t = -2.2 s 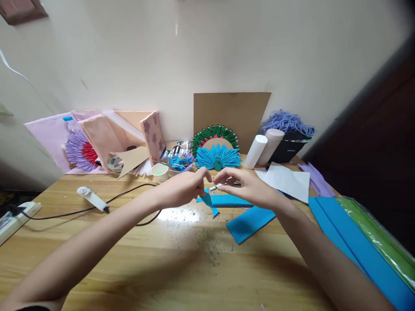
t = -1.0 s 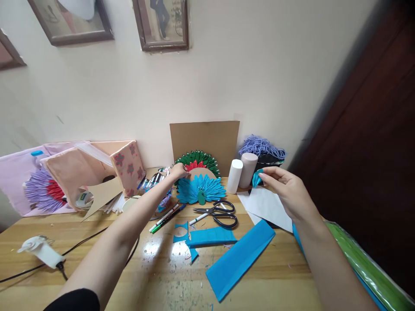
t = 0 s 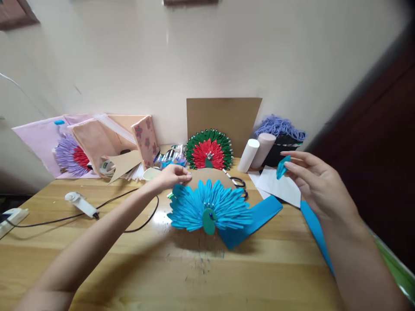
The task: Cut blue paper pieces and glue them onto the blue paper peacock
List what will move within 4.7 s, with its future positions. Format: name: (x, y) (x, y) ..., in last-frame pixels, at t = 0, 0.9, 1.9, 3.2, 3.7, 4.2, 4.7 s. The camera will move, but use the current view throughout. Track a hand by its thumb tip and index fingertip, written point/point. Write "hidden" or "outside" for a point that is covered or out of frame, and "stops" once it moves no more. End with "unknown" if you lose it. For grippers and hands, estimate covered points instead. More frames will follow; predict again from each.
blue paper peacock: (209, 203) (197, 251) stops
small blue paper feather: (283, 168) (224, 215) (220, 215) (217, 226) (218, 224) (216, 223) (214, 223)
left hand: (194, 178)/(189, 180) (215, 222)/(214, 224) (213, 226)/(214, 227) (211, 226)/(213, 226) (213, 227)/(216, 225) (213, 222)/(214, 225) (212, 218)/(212, 222)
right hand: (283, 164)/(281, 155) (225, 209)/(228, 209) (225, 214)/(227, 212) (221, 223)/(216, 219) (222, 221)/(219, 220) (219, 226)/(216, 226) (216, 225)/(216, 227)

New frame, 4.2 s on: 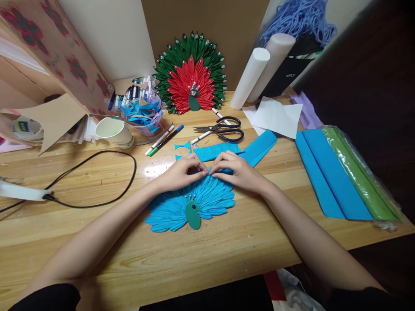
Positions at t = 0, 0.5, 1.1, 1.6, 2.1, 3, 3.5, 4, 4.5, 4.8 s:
right hand: (214, 176)/(210, 176) (210, 175)/(210, 178) (212, 175)/(210, 177) (210, 174)/(210, 176) (212, 174)/(211, 175) (214, 168)/(213, 170) (213, 170)/(213, 172) (213, 171)/(212, 171) (212, 168)/(212, 170) (212, 168)/(211, 168)

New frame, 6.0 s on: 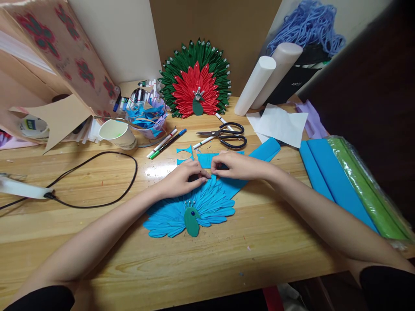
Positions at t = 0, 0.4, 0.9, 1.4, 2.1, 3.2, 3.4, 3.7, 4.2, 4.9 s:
right hand: (215, 173)/(215, 176) (215, 175)/(212, 176) (217, 177)/(213, 177) (216, 178)/(212, 177) (214, 177)/(213, 179) (215, 177)/(214, 179) (214, 178)/(214, 180) (214, 178)/(214, 180) (212, 181)/(212, 182) (211, 183)/(211, 183)

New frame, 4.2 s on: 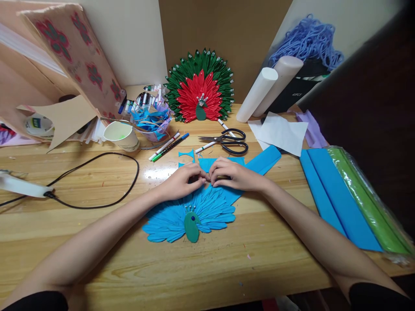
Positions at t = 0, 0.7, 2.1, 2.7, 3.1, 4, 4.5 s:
blue paper peacock: (190, 212) (190, 212) (187, 172) (201, 98) (201, 99) (202, 103) (202, 103)
short blue paper strip: (207, 163) (207, 163) (207, 163) (207, 163) (207, 163) (226, 160) (238, 175)
left hand: (207, 181)/(210, 181) (205, 180)/(209, 180) (159, 143)/(149, 155) (191, 66)/(188, 65) unknown
right hand: (213, 186)/(213, 187) (213, 188)/(212, 188) (249, 171)/(249, 175) (246, 174)/(254, 176) (243, 174)/(251, 177) (246, 167)/(244, 162) (250, 174)/(244, 172)

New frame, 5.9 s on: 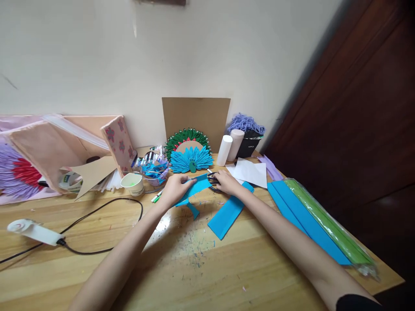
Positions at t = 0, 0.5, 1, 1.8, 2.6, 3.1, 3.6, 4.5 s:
short blue paper strip: (197, 186) (190, 188) (194, 191) (192, 195) (193, 188) (188, 187) (188, 192) hidden
black scissors: (213, 180) (211, 206) (214, 206) hidden (214, 207) (214, 208) (212, 208) (220, 203)
right hand: (217, 183)/(214, 180) (217, 195)/(202, 209) (221, 195)/(204, 211) unknown

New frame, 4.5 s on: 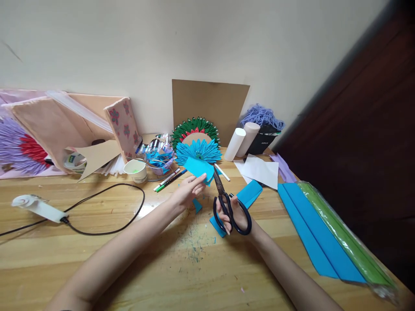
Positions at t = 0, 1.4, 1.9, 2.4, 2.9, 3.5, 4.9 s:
short blue paper strip: hidden (208, 160) (213, 166) (214, 169) (211, 174) (210, 181) (207, 204)
black scissors: (226, 201) (219, 206) (219, 208) (219, 207) (217, 207) (216, 208) hidden
right hand: (232, 195)/(217, 208) (220, 207)/(214, 216) (224, 207)/(212, 216) (223, 208)/(212, 217) (217, 209)/(213, 215) (214, 212)/(212, 218) (222, 192)/(220, 187)

